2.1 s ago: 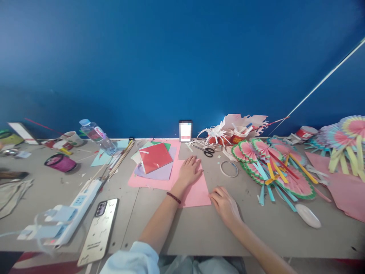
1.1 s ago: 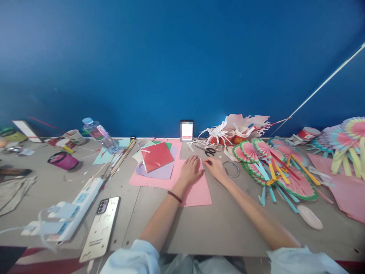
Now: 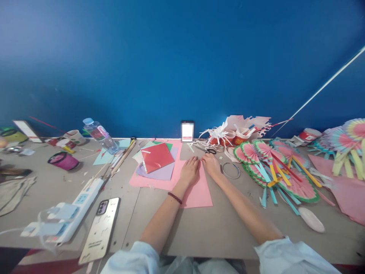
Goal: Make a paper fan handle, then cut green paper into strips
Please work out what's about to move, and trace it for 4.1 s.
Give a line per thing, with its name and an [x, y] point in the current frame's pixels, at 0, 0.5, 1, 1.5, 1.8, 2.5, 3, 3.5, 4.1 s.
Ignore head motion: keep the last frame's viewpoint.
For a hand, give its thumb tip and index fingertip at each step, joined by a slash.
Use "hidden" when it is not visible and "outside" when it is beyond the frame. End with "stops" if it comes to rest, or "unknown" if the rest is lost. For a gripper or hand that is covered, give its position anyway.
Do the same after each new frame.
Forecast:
right hand: [203, 159]/[201, 162] [203, 160]/[202, 162] [203, 160]/[202, 163] [203, 159]/[202, 161] [203, 160]/[202, 162] [204, 166]/[204, 169] [206, 172]/[206, 177] [208, 176]/[207, 180] [213, 190]/[210, 195]

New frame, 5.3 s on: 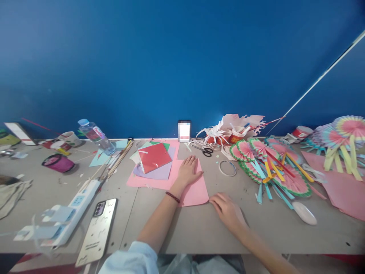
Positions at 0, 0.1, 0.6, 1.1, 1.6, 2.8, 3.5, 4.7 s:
pink paper sheet: [193, 188] [194, 187] [194, 187] [194, 187] [193, 187] [193, 186] [195, 175] [195, 182]
left hand: [201, 171]/[198, 159] [201, 171]/[198, 159] [201, 171]/[197, 159] [200, 171]/[199, 162] [199, 171]/[199, 162] [194, 165]/[196, 162] [186, 157]/[182, 150] [194, 159]/[190, 159]
right hand: [214, 199]/[209, 206] [214, 191]/[209, 195] [204, 164]/[199, 160] [201, 163]/[198, 162] [204, 164]/[198, 161] [198, 164]/[196, 162] [206, 156]/[207, 158] [200, 164]/[194, 161]

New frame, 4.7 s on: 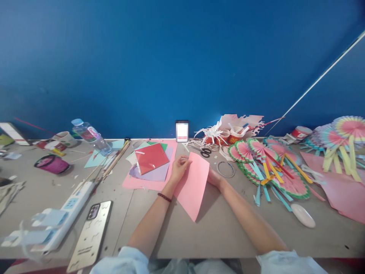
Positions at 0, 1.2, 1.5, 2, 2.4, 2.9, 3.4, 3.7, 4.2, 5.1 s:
pink paper sheet: [193, 184] [189, 169] [190, 177] [191, 183] [191, 182] [191, 183] [190, 183] [191, 183] [191, 181] [192, 178]
left hand: [192, 160]/[187, 160] [177, 151]/[172, 148] [166, 158]/[162, 155] [179, 167]/[184, 161] [184, 169]/[187, 161] [185, 169]/[187, 160] [185, 170]/[187, 163] [185, 171]/[188, 165] [187, 172]/[187, 163] [188, 174]/[188, 164]
right hand: [197, 165]/[192, 162] [203, 158]/[204, 151] [210, 160]/[211, 152] [200, 165]/[195, 160] [192, 169]/[188, 161] [192, 169]/[189, 160] [193, 169]/[190, 162] [194, 169]/[191, 165] [193, 170]/[192, 161] [195, 169]/[195, 161]

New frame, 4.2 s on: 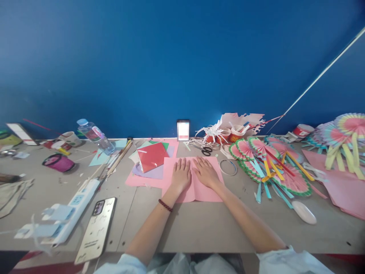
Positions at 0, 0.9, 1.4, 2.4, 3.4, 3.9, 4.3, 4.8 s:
pink paper sheet: [193, 180] [193, 176] [194, 175] [194, 171] [193, 171] [193, 168] stops

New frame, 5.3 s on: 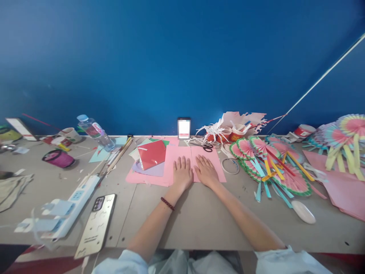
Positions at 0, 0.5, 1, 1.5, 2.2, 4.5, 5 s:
pink paper sheet: [193, 164] [208, 164] [208, 163] [208, 163] [211, 163] [191, 178] [191, 169]
pink paper half sheet: hidden [176, 163] [177, 161] [177, 162] [177, 162] [178, 151] [159, 156]
right hand: [196, 166]/[196, 157] [196, 166]/[197, 158] [195, 167]/[195, 158] [195, 167]/[196, 158] [197, 167]/[197, 158] [203, 158]/[198, 156] [198, 166]/[199, 157]

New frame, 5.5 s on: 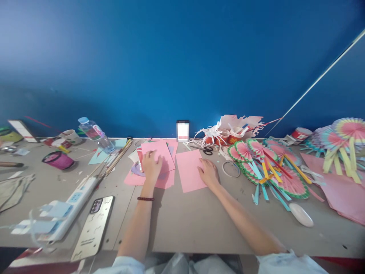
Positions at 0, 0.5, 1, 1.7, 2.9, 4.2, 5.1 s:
pink paper sheet: [191, 170] [196, 174] [197, 178] [197, 177] [197, 166] [204, 160] [204, 160]
pink paper half sheet: [158, 158] [157, 158] [157, 158] [157, 158] [156, 158] [188, 161] [176, 162]
red paper square: [140, 159] [140, 159] [140, 159] [140, 159] [140, 159] [152, 155] [146, 153]
left hand: [159, 156]/[157, 151] [187, 172]/[184, 161] [189, 177]/[187, 164] [188, 172]/[185, 157] [173, 164]/[170, 154] [166, 160]/[166, 155] [151, 153]/[155, 153]
right hand: [200, 167]/[198, 160] [196, 167]/[196, 160] [204, 162]/[206, 157] [204, 161]/[204, 155] [209, 159]/[209, 155] [198, 165]/[194, 161] [186, 163]/[182, 157]

